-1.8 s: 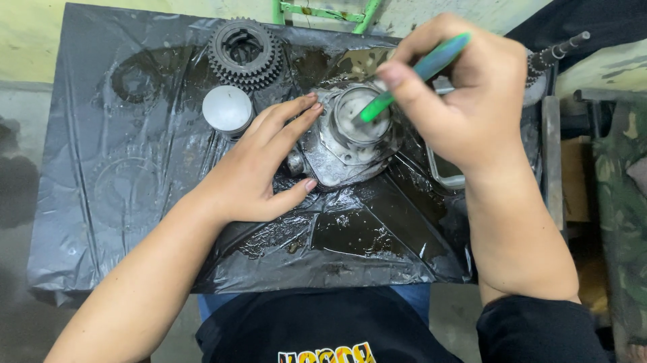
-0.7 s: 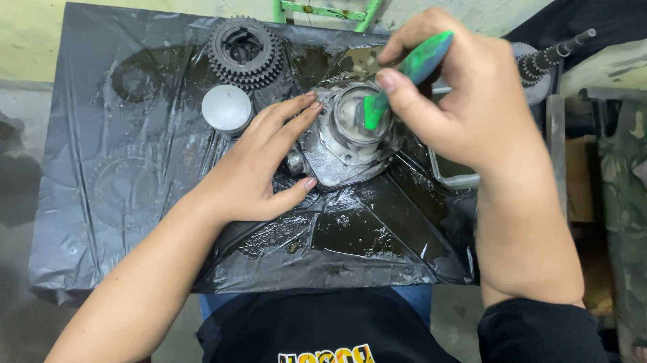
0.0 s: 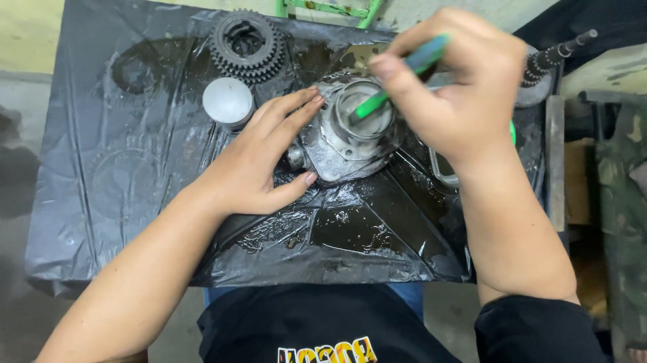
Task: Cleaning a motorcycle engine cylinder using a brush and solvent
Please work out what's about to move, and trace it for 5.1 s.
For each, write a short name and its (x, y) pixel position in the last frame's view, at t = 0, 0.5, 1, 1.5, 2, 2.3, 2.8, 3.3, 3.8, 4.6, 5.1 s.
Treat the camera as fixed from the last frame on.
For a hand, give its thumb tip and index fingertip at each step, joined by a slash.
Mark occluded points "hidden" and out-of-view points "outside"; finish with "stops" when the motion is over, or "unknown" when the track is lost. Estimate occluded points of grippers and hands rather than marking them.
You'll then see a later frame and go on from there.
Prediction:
green and blue handled brush: (384, 95) (376, 102) (387, 102) (403, 97) (403, 97) (395, 108) (375, 120) (360, 123) (374, 114) (378, 110) (381, 110)
left hand: (316, 174)/(322, 101) (317, 173)/(325, 102) (316, 174)/(322, 101) (317, 173)/(322, 101) (317, 172)/(322, 101) (317, 173)/(324, 100) (317, 171)/(323, 99) (320, 173)/(325, 102) (322, 175)/(330, 107) (330, 179)/(328, 103) (332, 179)/(332, 107)
right hand: (375, 52)/(388, 65) (357, 80)/(371, 86) (374, 73)/(378, 60) (422, 140)/outside (451, 102)/outside (406, 118)/(341, 63) (426, 68)/(370, 84) (397, 77)/(364, 110) (438, 21)/(399, 60) (470, 16)/(425, 57) (447, 6)/(412, 46)

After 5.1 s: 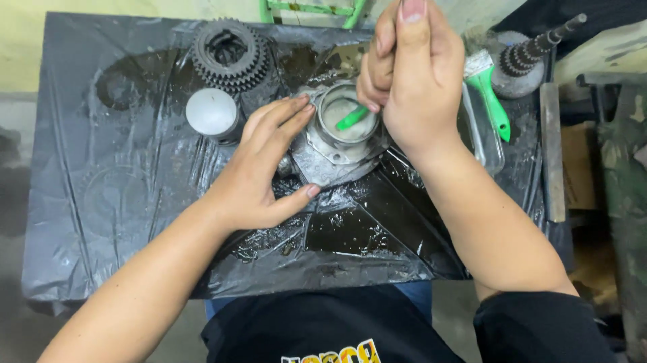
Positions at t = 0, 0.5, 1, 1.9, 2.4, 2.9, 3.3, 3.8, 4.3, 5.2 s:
green and blue handled brush: (359, 114) (359, 115) (346, 120) (357, 112) (387, 114) (435, 112) (480, 87) (416, 93) (447, 81) (456, 35)
right hand: (415, 4)/(386, 47) (438, 11)/(401, 51) (388, 17)/(366, 60) (417, 6)/(392, 54) outside/(442, 63) (643, 19)/(582, 51) (520, 117)/(613, 97) outside/(484, 148) outside/(605, 93) outside/(612, 65)

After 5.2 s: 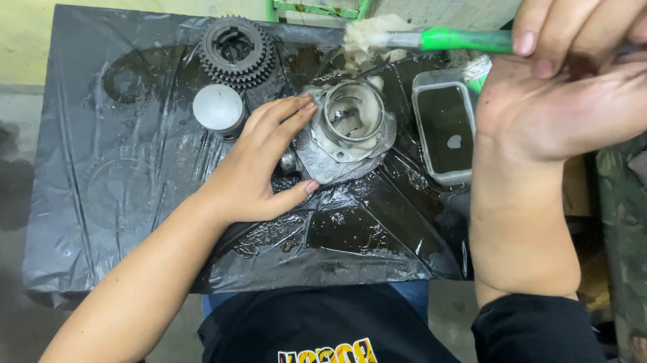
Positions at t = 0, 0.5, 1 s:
green and blue handled brush: (460, 39) (420, 81) (409, 112)
right hand: outside/(609, 72) (618, 71)/(535, 97) (580, 27)/(494, 91)

